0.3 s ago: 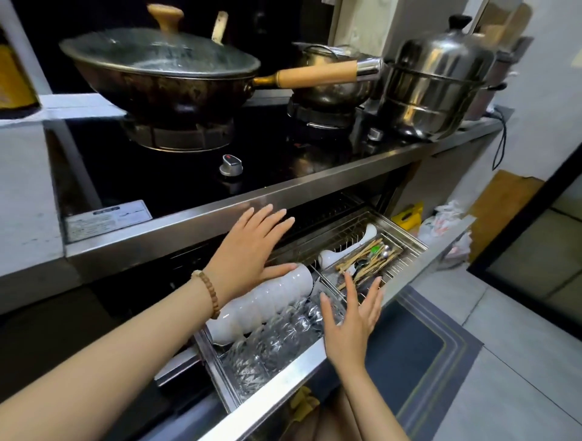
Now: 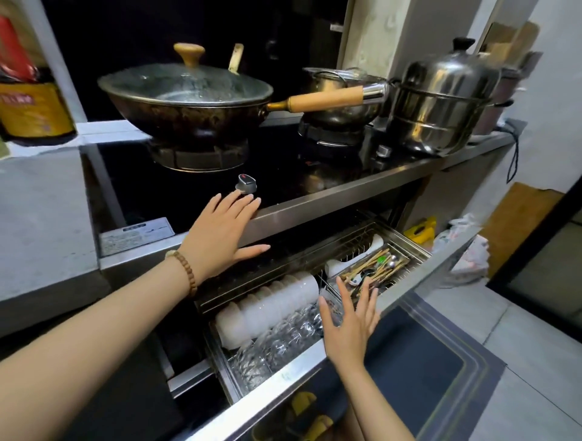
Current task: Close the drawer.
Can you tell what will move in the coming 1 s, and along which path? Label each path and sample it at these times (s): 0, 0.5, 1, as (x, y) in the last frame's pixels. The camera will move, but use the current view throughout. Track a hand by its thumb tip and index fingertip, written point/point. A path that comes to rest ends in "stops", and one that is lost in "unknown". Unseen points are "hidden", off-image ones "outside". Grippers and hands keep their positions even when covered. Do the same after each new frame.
steel and black dish drawer: (344, 335) (312, 289) (302, 260)
right hand: (319, 299)/(336, 276) (284, 270)/(324, 258) (279, 252)/(301, 235)

